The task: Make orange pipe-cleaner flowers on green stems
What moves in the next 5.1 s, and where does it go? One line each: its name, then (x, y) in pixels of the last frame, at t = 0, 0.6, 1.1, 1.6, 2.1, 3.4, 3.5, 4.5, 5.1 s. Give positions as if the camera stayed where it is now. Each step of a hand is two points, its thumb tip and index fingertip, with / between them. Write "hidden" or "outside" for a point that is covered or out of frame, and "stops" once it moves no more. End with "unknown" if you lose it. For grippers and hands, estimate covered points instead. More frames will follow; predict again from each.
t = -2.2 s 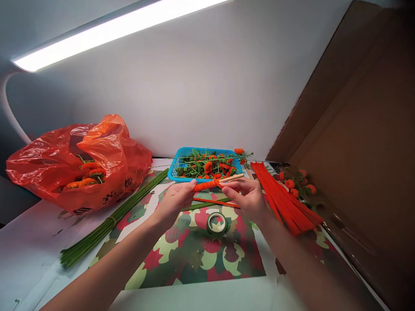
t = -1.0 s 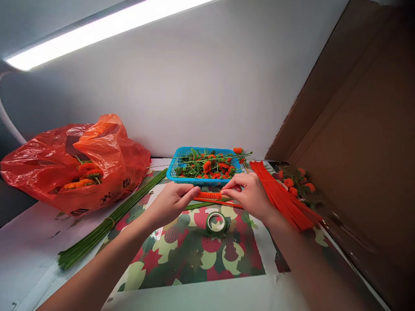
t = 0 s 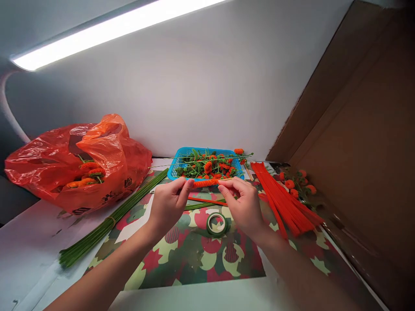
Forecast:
orange pipe cleaner coiled on a wooden stick: (206, 183) (208, 188) (210, 202) (211, 199) (216, 192) (210, 206) (210, 207) (208, 186) (210, 198)
left hand: (190, 182)/(179, 199) (193, 180)/(179, 197) (197, 191)/(178, 204) (200, 195)/(187, 204) (207, 192)/(194, 209) (204, 204)/(181, 210) (203, 204)/(181, 211) (196, 180)/(175, 195) (202, 194)/(178, 203)
right hand: (221, 186)/(216, 187) (216, 196)/(217, 199) (222, 207)/(223, 210) (223, 194)/(224, 199) (229, 181)/(229, 188) (219, 201)/(223, 207) (220, 196)/(224, 202) (217, 192)/(215, 198) (221, 193)/(218, 199)

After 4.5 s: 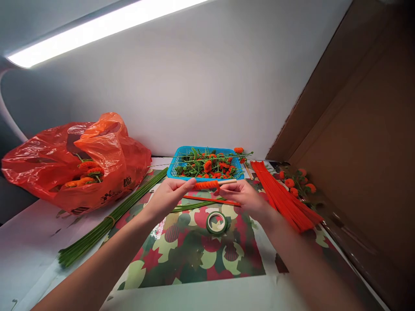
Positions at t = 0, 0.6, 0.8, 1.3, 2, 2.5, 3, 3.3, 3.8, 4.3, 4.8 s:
orange pipe cleaner coiled on a wooden stick: (207, 185) (210, 197) (211, 193) (208, 184) (207, 200) (208, 200) (208, 195) (205, 188) (201, 184) (204, 184) (207, 193)
left hand: (196, 179)/(174, 194) (201, 193)/(178, 203) (202, 190)/(179, 202) (195, 181)/(175, 197) (195, 185)/(176, 199) (196, 187)/(177, 199) (195, 183)/(175, 198) (189, 179)/(173, 198) (185, 175)/(171, 194) (191, 179)/(174, 193) (193, 182)/(175, 196)
right hand: (217, 191)/(215, 198) (221, 192)/(218, 198) (221, 187)/(220, 194) (221, 185)/(218, 190) (218, 206)/(222, 211) (222, 199)/(220, 202) (221, 189)/(222, 195) (223, 187)/(222, 194) (219, 189)/(212, 188) (218, 189)/(215, 184) (219, 199)/(224, 202)

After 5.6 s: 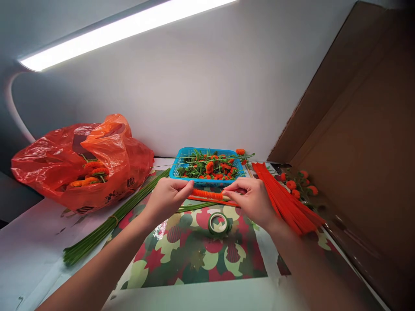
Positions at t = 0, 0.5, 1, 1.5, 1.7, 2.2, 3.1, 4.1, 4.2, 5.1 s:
orange pipe cleaner coiled on a wooden stick: (208, 194) (206, 190) (205, 186) (205, 184) (208, 197) (207, 196) (210, 189) (209, 201) (208, 201) (205, 183)
left hand: (193, 182)/(177, 198) (190, 180)/(176, 198) (187, 176)/(173, 192) (190, 178)/(174, 192) (193, 183)/(175, 196) (193, 183)/(175, 196) (197, 185)/(182, 197) (194, 187)/(177, 198) (193, 187)/(176, 199) (186, 176)/(171, 192)
right hand: (224, 191)/(224, 196) (223, 190)/(223, 196) (222, 186)/(220, 192) (221, 187)/(223, 195) (223, 202)/(227, 206) (224, 193)/(225, 198) (229, 187)/(224, 189) (226, 202)/(228, 208) (225, 200)/(228, 207) (226, 184)/(224, 189)

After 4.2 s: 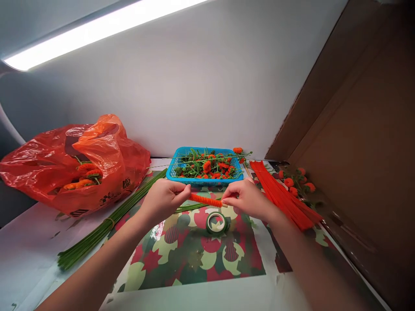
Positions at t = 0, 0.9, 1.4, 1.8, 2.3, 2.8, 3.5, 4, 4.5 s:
orange pipe cleaner coiled on a wooden stick: (206, 200) (202, 183) (205, 192) (207, 204) (209, 189) (210, 189) (214, 189) (212, 188) (208, 192)
left hand: (190, 187)/(172, 199) (182, 176)/(167, 192) (188, 181)/(170, 194) (189, 188)/(172, 204) (189, 183)/(176, 203) (199, 190)/(189, 204) (202, 194)/(192, 209) (201, 194)/(190, 207) (197, 189)/(188, 207)
right hand: (222, 199)/(225, 206) (222, 183)/(221, 189) (221, 200)/(227, 202) (225, 206)/(223, 211) (230, 181)/(228, 186) (228, 182)/(222, 179) (230, 176)/(231, 166) (228, 178)/(225, 174) (216, 190)/(211, 187)

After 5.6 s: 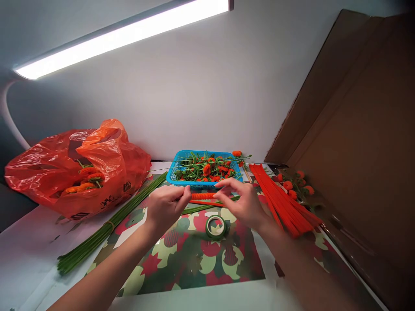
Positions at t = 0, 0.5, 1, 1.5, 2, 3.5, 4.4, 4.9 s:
orange pipe cleaner coiled on a wooden stick: (203, 196) (209, 203) (209, 206) (204, 192) (203, 195) (203, 204) (202, 194) (199, 199)
left hand: (188, 189)/(178, 210) (186, 196)/(173, 216) (187, 202)/(174, 218) (178, 186)/(168, 208) (190, 189)/(169, 198) (195, 192)/(178, 207) (181, 174)/(187, 165) (200, 192)/(201, 185)
right hand: (220, 193)/(218, 190) (229, 178)/(227, 206) (227, 196)/(225, 205) (224, 196)/(224, 190) (225, 198)/(220, 198) (208, 208)/(211, 213) (207, 199)/(208, 211) (203, 204)/(204, 216)

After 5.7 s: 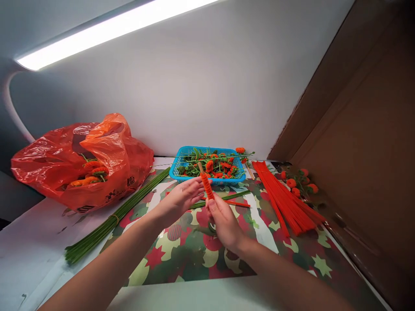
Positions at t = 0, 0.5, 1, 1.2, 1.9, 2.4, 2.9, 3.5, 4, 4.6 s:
orange pipe cleaner coiled on a wooden stick: (209, 191) (202, 201) (206, 198) (206, 196) (208, 192) (212, 214) (209, 215) (209, 213) (208, 211) (205, 202)
left hand: (202, 181)/(208, 181) (195, 183)/(198, 182) (202, 182)/(201, 187) (196, 179)/(201, 182) (200, 180)/(200, 186) (200, 187)/(201, 189) (203, 188)/(202, 195) (202, 186)/(205, 188) (207, 196)/(207, 195) (212, 198)/(210, 196)
right hand: (208, 197)/(208, 210) (204, 210)/(212, 220) (207, 205)/(209, 213) (206, 201)/(209, 215) (217, 199)/(213, 204) (210, 194)/(193, 218) (208, 208)/(202, 220) stops

